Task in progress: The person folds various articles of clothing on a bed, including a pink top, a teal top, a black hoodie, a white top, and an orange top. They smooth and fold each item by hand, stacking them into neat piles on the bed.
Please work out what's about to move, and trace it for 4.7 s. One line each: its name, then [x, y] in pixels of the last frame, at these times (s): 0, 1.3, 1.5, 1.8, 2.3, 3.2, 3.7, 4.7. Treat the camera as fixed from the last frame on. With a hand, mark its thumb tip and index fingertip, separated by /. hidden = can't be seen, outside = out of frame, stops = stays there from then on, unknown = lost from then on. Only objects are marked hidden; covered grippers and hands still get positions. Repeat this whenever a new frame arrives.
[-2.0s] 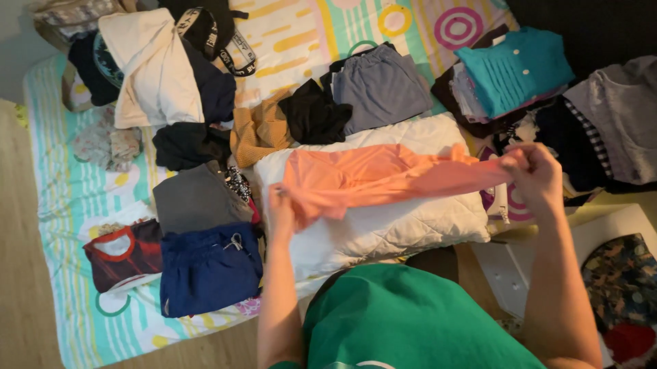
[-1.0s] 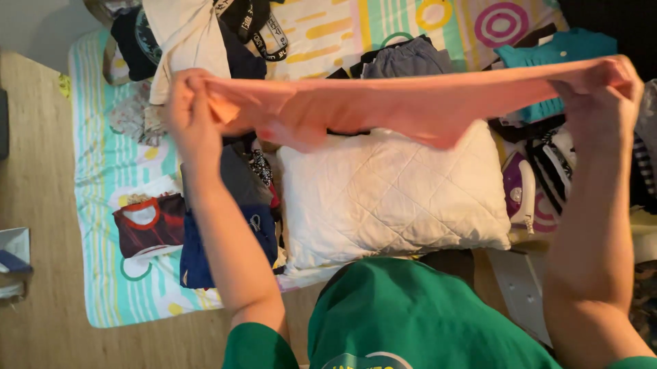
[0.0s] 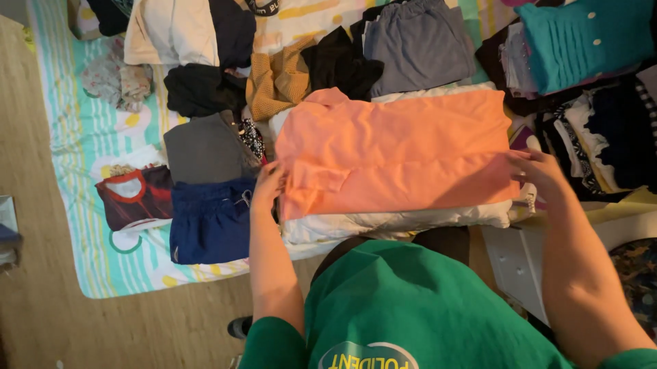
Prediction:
left hand: [288, 168]/[290, 166] [278, 210]/[273, 214] [288, 216]/[294, 226] [268, 212]/[275, 219] [278, 209]/[272, 208] [297, 205]/[292, 195] [295, 200]/[282, 196] [362, 212]/[358, 184]
right hand: [511, 155]/[509, 154] [515, 172]/[530, 170] [494, 177]/[500, 191] [431, 199]/[428, 207] [436, 207]/[434, 215] [345, 207]/[339, 205] [371, 203]/[368, 200] [419, 205]/[417, 180]

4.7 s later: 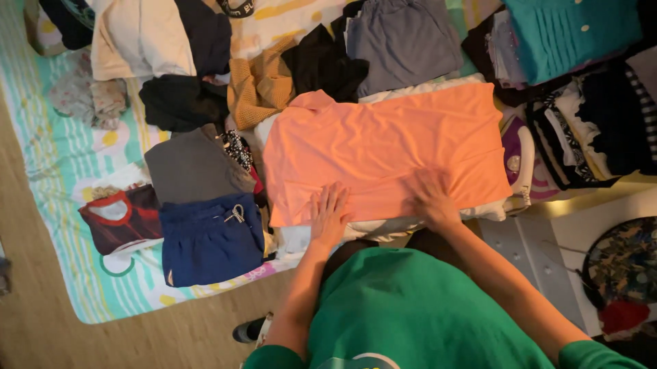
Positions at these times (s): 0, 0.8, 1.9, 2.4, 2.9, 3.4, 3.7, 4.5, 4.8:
orange T-shirt: [385, 156] [379, 117] [369, 119] [374, 146] [381, 162] [378, 158] [380, 157] [381, 162] [380, 166]
left hand: [352, 215]/[345, 188] [346, 115]/[335, 96] [262, 117]/[260, 119] [278, 161]/[273, 169] [281, 164]/[275, 157] [285, 177]/[279, 175] [286, 181]/[279, 184] [269, 163]/[261, 155] [264, 155]/[261, 154]
right hand: [409, 203]/[406, 178] [379, 113]/[371, 94] [455, 70]/[457, 65] [413, 139]/[417, 127] [323, 161]/[321, 156] [326, 157]/[325, 155] [326, 157]/[322, 151] [336, 141]/[328, 139] [334, 140]/[333, 139]

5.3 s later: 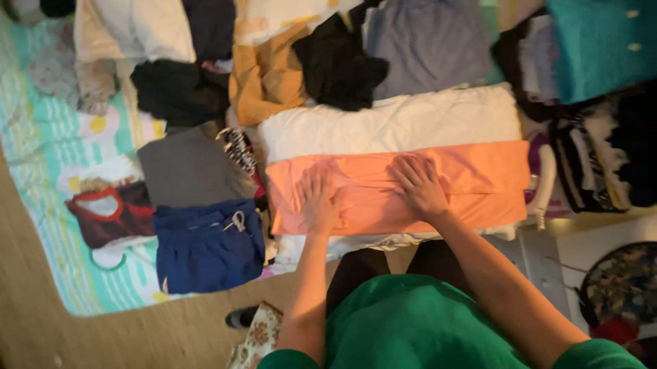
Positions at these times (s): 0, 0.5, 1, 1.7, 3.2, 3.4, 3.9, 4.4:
orange T-shirt: [398, 189] [413, 186] [398, 195] [458, 167] [351, 176] [370, 167] [460, 70] [414, 179]
left hand: [344, 190]/[326, 167] [480, 215]/[486, 187] [500, 211]/[511, 188] [555, 181]/[545, 173] [406, 144]/[401, 113] [404, 130]/[401, 122] [391, 116]/[394, 100] [376, 239]/[370, 229]
right hand: [396, 190]/[392, 166] [522, 160]/[536, 135] [509, 157]/[512, 147] [568, 101]/[575, 93] [414, 190]/[421, 187] [435, 170]/[437, 171] [502, 141]/[503, 133] [437, 241]/[439, 230]

